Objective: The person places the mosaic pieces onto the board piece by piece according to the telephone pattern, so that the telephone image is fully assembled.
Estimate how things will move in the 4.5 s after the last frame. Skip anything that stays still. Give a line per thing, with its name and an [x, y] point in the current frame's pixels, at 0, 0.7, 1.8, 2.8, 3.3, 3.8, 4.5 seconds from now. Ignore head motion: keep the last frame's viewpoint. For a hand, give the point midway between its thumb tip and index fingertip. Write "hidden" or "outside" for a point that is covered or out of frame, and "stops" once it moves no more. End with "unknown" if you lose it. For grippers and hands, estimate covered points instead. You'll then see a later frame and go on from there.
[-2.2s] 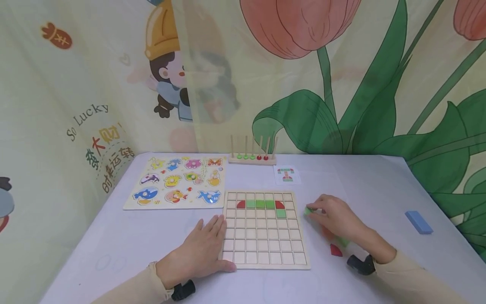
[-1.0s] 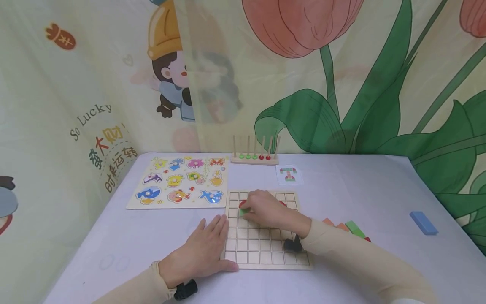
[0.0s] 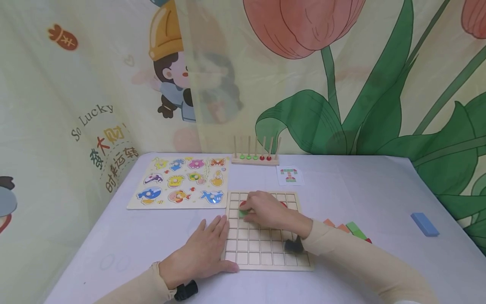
orange square tile: [329, 223] hidden [326, 222] [323, 221] [296, 213] [268, 209] [263, 212]
right hand: [240, 216] [275, 213] [324, 228] [322, 225] [294, 215] [266, 211] [261, 217]

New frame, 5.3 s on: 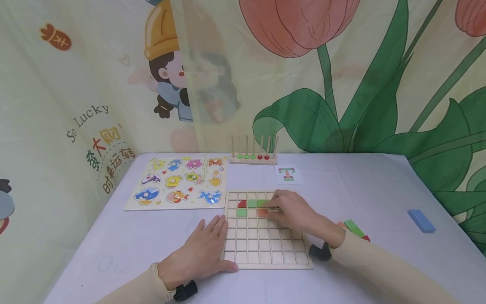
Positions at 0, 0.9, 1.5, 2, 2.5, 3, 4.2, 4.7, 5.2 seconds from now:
orange square tile: hidden hidden [329, 233] [329, 231] [318, 226] [289, 218] [262, 221] stops
right hand: [265, 213] [320, 228] [324, 237] [323, 236] [312, 230] [284, 223] [258, 224] [260, 225] [263, 224]

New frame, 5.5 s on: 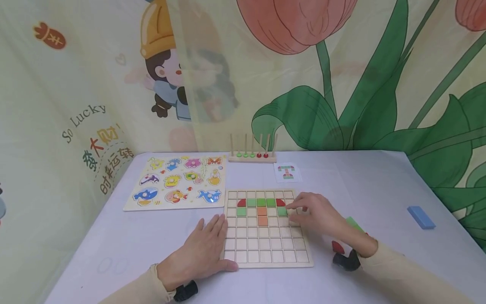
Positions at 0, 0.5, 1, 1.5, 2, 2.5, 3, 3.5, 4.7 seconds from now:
orange square tile: [341, 224] [341, 225] [341, 225] [333, 224] [321, 221] [285, 222] [265, 228] stops
right hand: [287, 215] [330, 219] [337, 226] [328, 227] [317, 222] [282, 224] [262, 230] [260, 234] [311, 225]

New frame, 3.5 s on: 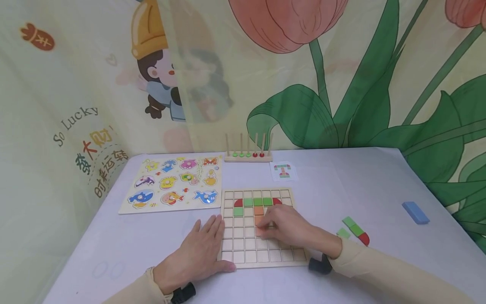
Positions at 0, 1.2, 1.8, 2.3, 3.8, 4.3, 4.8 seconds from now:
red quarter-circle tile: [334, 246] [334, 246] [334, 246] [334, 246] [329, 241] [313, 234] [282, 229]
right hand: [257, 234] [307, 224] [351, 225] [346, 224] [325, 245] [309, 237] [277, 233]

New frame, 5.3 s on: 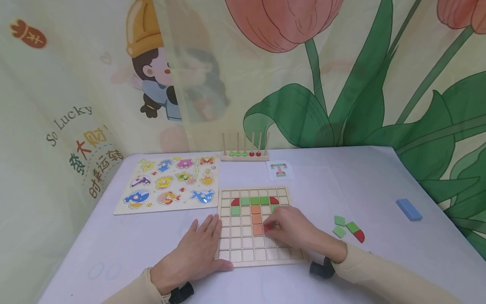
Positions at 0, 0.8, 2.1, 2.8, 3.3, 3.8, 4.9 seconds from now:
red quarter-circle tile: [359, 236] [359, 236] [359, 234] [352, 240] [349, 240] [342, 238] [253, 224]
right hand: [264, 231] [264, 231] [363, 234] [353, 241] [348, 245] [340, 243] [251, 229]

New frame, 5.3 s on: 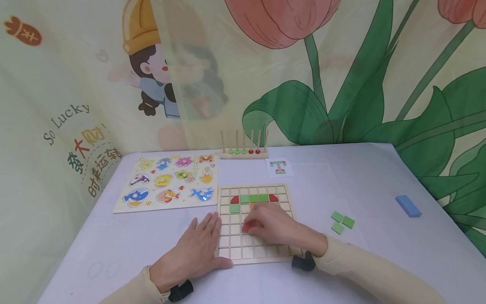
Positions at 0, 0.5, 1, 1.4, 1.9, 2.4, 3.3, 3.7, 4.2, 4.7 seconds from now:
light green square tile: [337, 217] [337, 217] [337, 217] [337, 217] [337, 217] [337, 216] [336, 215] [337, 216] [326, 218] [289, 226]
right hand: [244, 231] [244, 231] [244, 231] [245, 232] [250, 225] [301, 218] [335, 217] [335, 218] [323, 219] [288, 229]

